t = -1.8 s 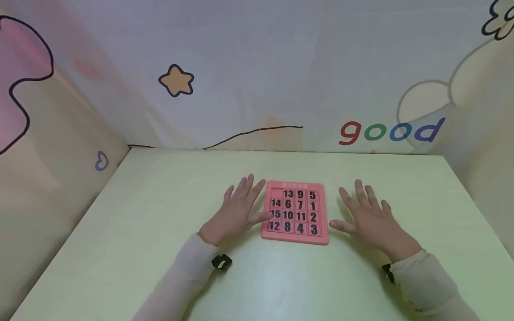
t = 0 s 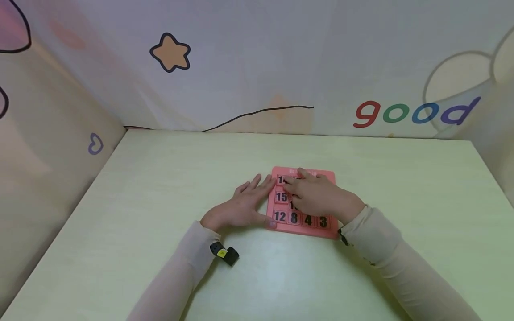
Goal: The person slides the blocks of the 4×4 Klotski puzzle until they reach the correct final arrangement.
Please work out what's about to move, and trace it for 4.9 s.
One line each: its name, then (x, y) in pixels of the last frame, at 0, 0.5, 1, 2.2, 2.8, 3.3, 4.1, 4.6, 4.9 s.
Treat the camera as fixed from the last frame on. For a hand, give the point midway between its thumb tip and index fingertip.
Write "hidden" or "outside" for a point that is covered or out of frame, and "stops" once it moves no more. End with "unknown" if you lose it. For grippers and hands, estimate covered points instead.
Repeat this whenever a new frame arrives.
pink number 12 tile: (279, 217) (279, 217) (279, 217) (282, 219) (282, 213) (283, 206) stops
right hand: (287, 191) (286, 212) (285, 209) (287, 227) (286, 222) (288, 221) (289, 239) (295, 245) (287, 242)

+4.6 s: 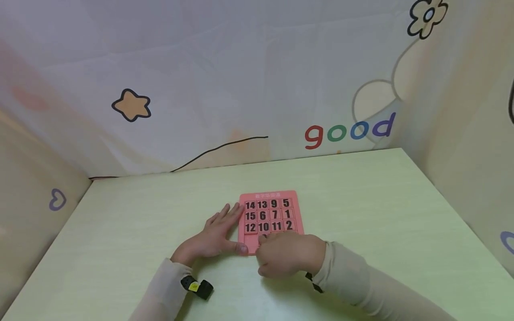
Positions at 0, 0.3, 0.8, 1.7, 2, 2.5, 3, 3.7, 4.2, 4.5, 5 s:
pink number 8 tile: (264, 239) (259, 240) (250, 239) stops
pink number 4 tile: hidden hidden hidden (275, 238) (265, 238) stops
pink number 2 tile: (289, 226) (289, 226) (289, 226) (289, 226) (289, 226) (289, 226) (289, 226) (289, 226) (289, 225) (289, 225) (290, 236)
right hand: (264, 263) (256, 261) (252, 263) (255, 255) (251, 254) (265, 246) (272, 249) (265, 257) (284, 246) (294, 245) (293, 247)

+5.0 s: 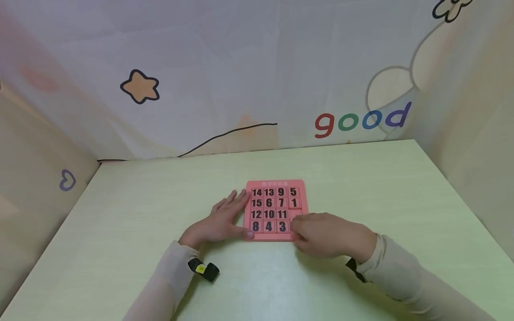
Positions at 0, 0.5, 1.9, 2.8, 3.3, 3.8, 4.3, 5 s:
pink number 1 tile: (294, 202) (295, 203) hidden hidden (295, 214) hidden hidden hidden
pink number 9 tile: (281, 192) (281, 192) (281, 192) (281, 192) (292, 191) stops
pink number 13 tile: (269, 193) (269, 193) (269, 193) (269, 193) (269, 193) (268, 190) (277, 188) (283, 190)
right hand: (299, 236) (297, 227) (292, 217) (282, 212) (290, 206) (271, 209) (274, 204) (252, 203)

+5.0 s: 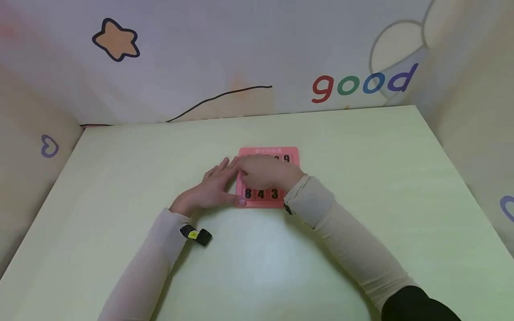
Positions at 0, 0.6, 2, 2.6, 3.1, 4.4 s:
pink number 15 tile: hidden hidden (251, 175) (251, 167) stops
right hand: (244, 174) (251, 181) (243, 201) (239, 190) (243, 195) (242, 204)

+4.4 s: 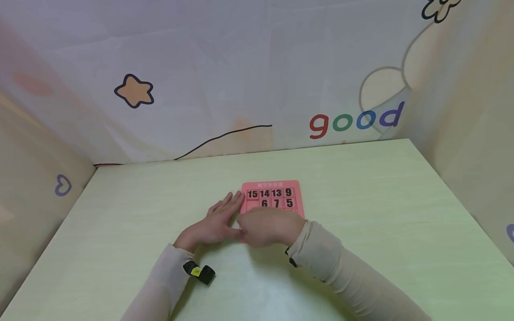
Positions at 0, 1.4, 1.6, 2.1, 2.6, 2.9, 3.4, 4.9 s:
pink number 12 tile: hidden (251, 214) (251, 215) (250, 205) stops
pink number 8 tile: hidden hidden hidden hidden hidden hidden (251, 225) (251, 210)

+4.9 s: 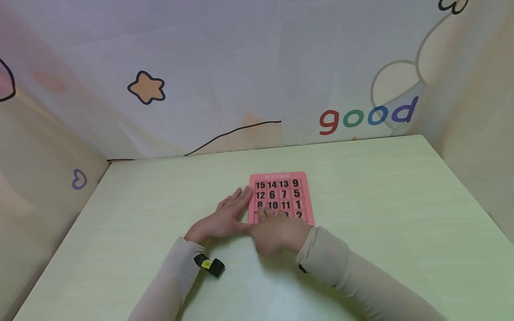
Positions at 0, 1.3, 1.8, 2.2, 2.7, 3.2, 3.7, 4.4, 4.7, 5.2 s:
pink number 3 tile: (286, 216) hidden (287, 217) (286, 217) (274, 218) stops
pink number 2 tile: (299, 215) (299, 215) (299, 215) (299, 215) (299, 215) (299, 215) (300, 216) (288, 216) stops
right hand: (255, 231) (270, 225) (274, 227) (273, 231) (262, 228) (269, 232) (277, 230) (284, 227) stops

